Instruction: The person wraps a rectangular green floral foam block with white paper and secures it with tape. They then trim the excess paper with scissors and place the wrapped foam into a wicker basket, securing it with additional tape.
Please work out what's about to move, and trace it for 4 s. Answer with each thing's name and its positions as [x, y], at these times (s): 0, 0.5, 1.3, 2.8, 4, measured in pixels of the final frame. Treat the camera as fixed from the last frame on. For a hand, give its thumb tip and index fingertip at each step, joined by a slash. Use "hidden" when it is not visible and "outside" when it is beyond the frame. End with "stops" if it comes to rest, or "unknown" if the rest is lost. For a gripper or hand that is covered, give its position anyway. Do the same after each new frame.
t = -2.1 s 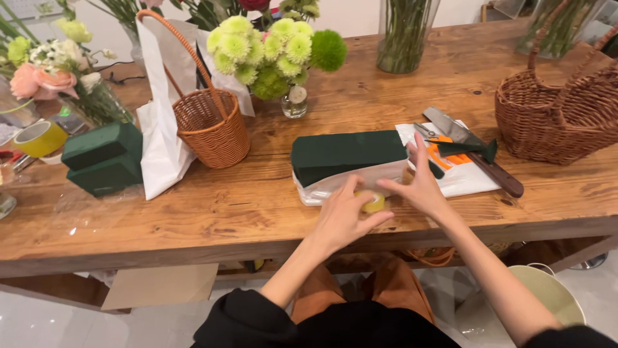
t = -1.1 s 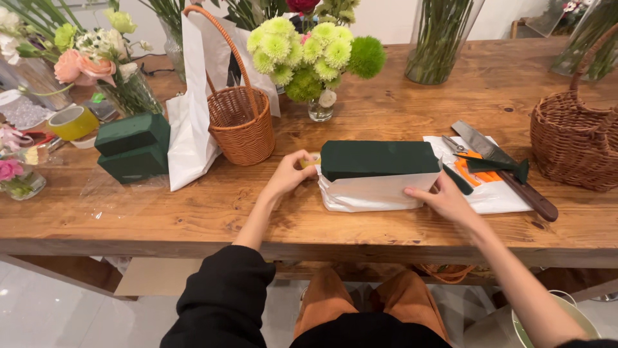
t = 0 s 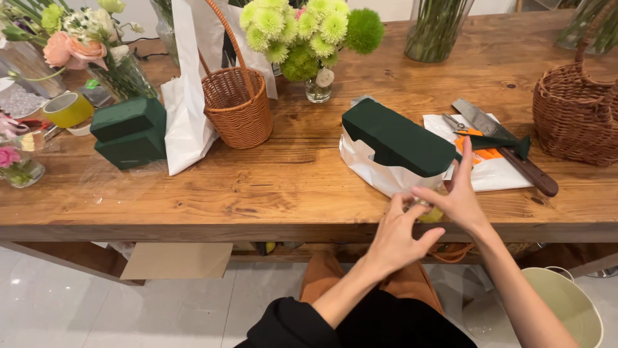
green floral foam block wrapped in white paper: [397, 147] [399, 149] [392, 153] [422, 163] [425, 165]
small yellowish roll of clear tape: [428, 212] [300, 171] [324, 140] [395, 249] [382, 232]
left hand: [441, 234]/[431, 214] [313, 178]/[303, 176] [338, 155]/[323, 151] [418, 250]/[395, 259] [400, 235]/[379, 247]
right hand: [407, 190]/[467, 134] [402, 182]/[464, 132] [412, 189]/[448, 119] [437, 230]/[479, 179] [404, 221]/[413, 229]

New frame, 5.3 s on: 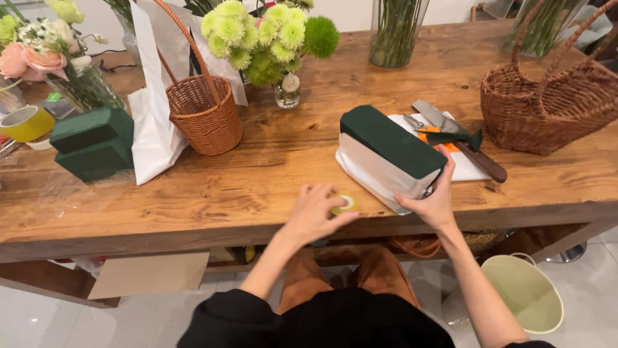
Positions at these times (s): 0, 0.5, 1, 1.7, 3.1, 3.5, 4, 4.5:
green floral foam block wrapped in white paper: [389, 155] [393, 158] [381, 163] [360, 160] [349, 147] [383, 154] stops
small yellowish roll of clear tape: [344, 204] [329, 148] [318, 172] [286, 177] hidden [368, 203] [302, 171] [306, 140]
left hand: [359, 218]/[345, 211] [344, 160]/[329, 152] [329, 188]/[315, 183] [307, 190]/[304, 182] [308, 178]/[307, 173] [369, 221]/[365, 208] [312, 181]/[301, 172] [314, 148]/[308, 150]
right hand: [395, 197]/[442, 144] [394, 203]/[437, 148] [397, 209]/[429, 147] [387, 195]/[423, 122] [335, 206]/[370, 167] [395, 222]/[447, 172] [376, 191]/[419, 163] [376, 196]/[419, 169]

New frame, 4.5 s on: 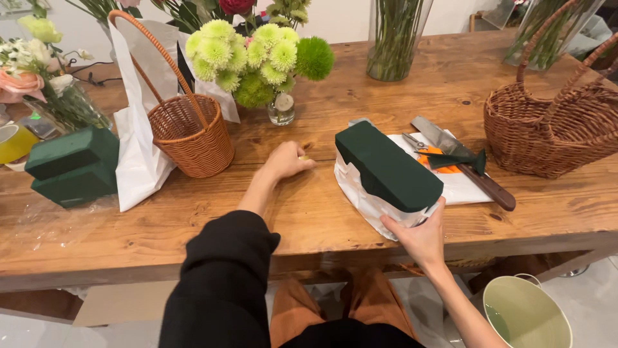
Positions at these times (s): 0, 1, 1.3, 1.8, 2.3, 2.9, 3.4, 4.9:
green floral foam block wrapped in white paper: [387, 174] [387, 175] [379, 188] [324, 181] [325, 178] [344, 174] [350, 182] [351, 199]
small yellowish roll of clear tape: [303, 158] hidden hidden [259, 206] [271, 213] [330, 244] [300, 229] [283, 186]
left hand: [312, 166]/[305, 167] [337, 154]/[330, 145] [321, 170]/[327, 155] [270, 217]/[265, 207] [283, 224]/[271, 221] [348, 247]/[334, 255] [315, 243]/[303, 233] [296, 202]/[283, 185]
right hand: [378, 223]/[424, 193] [382, 223]/[425, 191] [389, 236]/[423, 196] [363, 204]/[345, 163] [328, 211]/[384, 142] [368, 229]/[378, 178] [326, 260]/[391, 199] [376, 247]/[376, 194]

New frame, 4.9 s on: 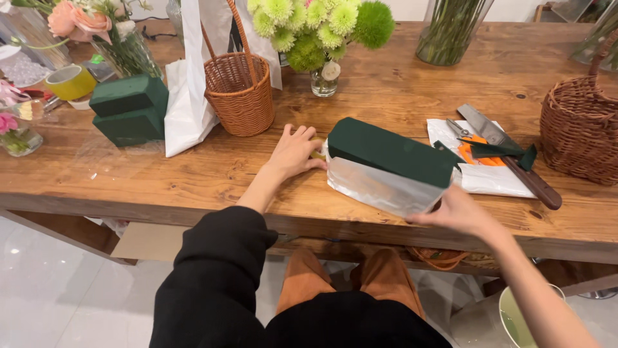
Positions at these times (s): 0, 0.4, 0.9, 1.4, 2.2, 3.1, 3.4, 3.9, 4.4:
green floral foam block wrapped in white paper: [389, 166] [379, 139] [382, 146] stops
small yellowish roll of clear tape: [317, 153] [319, 168] [350, 214] [310, 181] [311, 183] [314, 181] [312, 182] [311, 188] [313, 181]
large knife with wooden handle: [507, 155] [507, 155] [507, 155] [507, 155] [506, 152] [427, 163] [319, 164] [296, 123] [293, 125]
left hand: [327, 170]/[316, 152] [333, 182]/[317, 175] [376, 220]/[357, 223] [321, 190]/[307, 186] [322, 192]/[305, 189] [328, 186]/[315, 183] [324, 189]/[310, 186] [325, 191]/[316, 182] [324, 189]/[308, 186]
right hand: [404, 219]/[412, 169] [412, 157]/[435, 117] [414, 192]/[426, 154] [483, 157]/[474, 160] [507, 185]/[522, 169] [497, 204]/[459, 186] [318, 167]/[321, 150] [279, 149]/[294, 130] [517, 131]/[509, 122]

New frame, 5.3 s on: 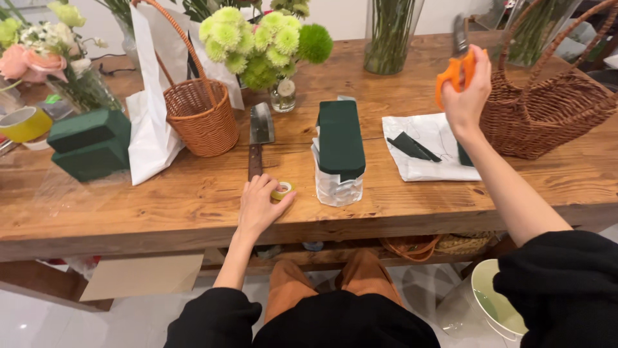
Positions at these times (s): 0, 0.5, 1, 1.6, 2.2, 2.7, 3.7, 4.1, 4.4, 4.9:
green floral foam block wrapped in white paper: [340, 149] [340, 149] [340, 149] [340, 149] [340, 149] [340, 149] [333, 162] stops
small yellowish roll of clear tape: [281, 190] [274, 190] [275, 191] [266, 182] stops
orange-handled scissors: [461, 66] [350, 255] [321, 229] [412, 226] [413, 222] [398, 190] [418, 175] [407, 148] [395, 144] [418, 182]
left hand: [294, 194]/[279, 196] [290, 193]/[277, 195] [289, 192]/[276, 196] [341, 228]/[326, 214] [319, 205]/[315, 204] [318, 198]/[301, 186] [328, 202]/[303, 161] [309, 208]/[293, 150] [299, 186]/[273, 137] [285, 154]/[283, 131]
right hand: [450, 77]/[467, 46] [343, 231]/[329, 259] [309, 205]/[305, 229] [414, 208]/[390, 234] [416, 206]/[389, 220] [382, 195]/[384, 176] [398, 190]/[403, 161] [392, 165]/[389, 140] [388, 167]/[377, 143] [397, 190]/[395, 167]

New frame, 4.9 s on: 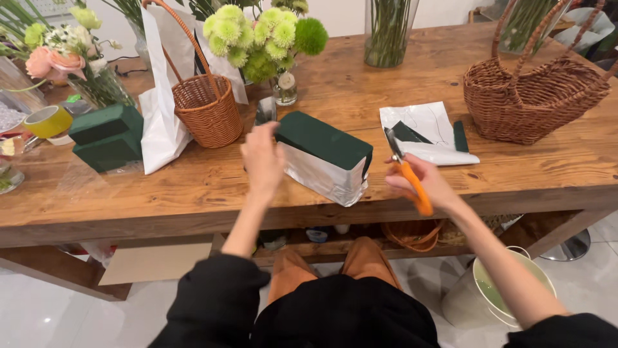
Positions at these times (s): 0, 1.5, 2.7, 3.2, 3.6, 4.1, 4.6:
orange-handled scissors: [408, 172] [406, 183] [395, 218] [382, 220] [378, 224] [367, 215] [349, 207]
left hand: [280, 149]/[277, 126] [364, 182]/[361, 181] [345, 197]/[345, 200] [344, 195]/[344, 199] [345, 194]/[347, 196] [341, 197]/[344, 198] [329, 193]/[334, 196]
right hand: [390, 182]/[388, 160] [416, 189]/[397, 173] [384, 188]/[385, 232] [368, 185]/[368, 233] [368, 185]/[361, 236] [357, 185]/[352, 228] [342, 214]/[326, 211]

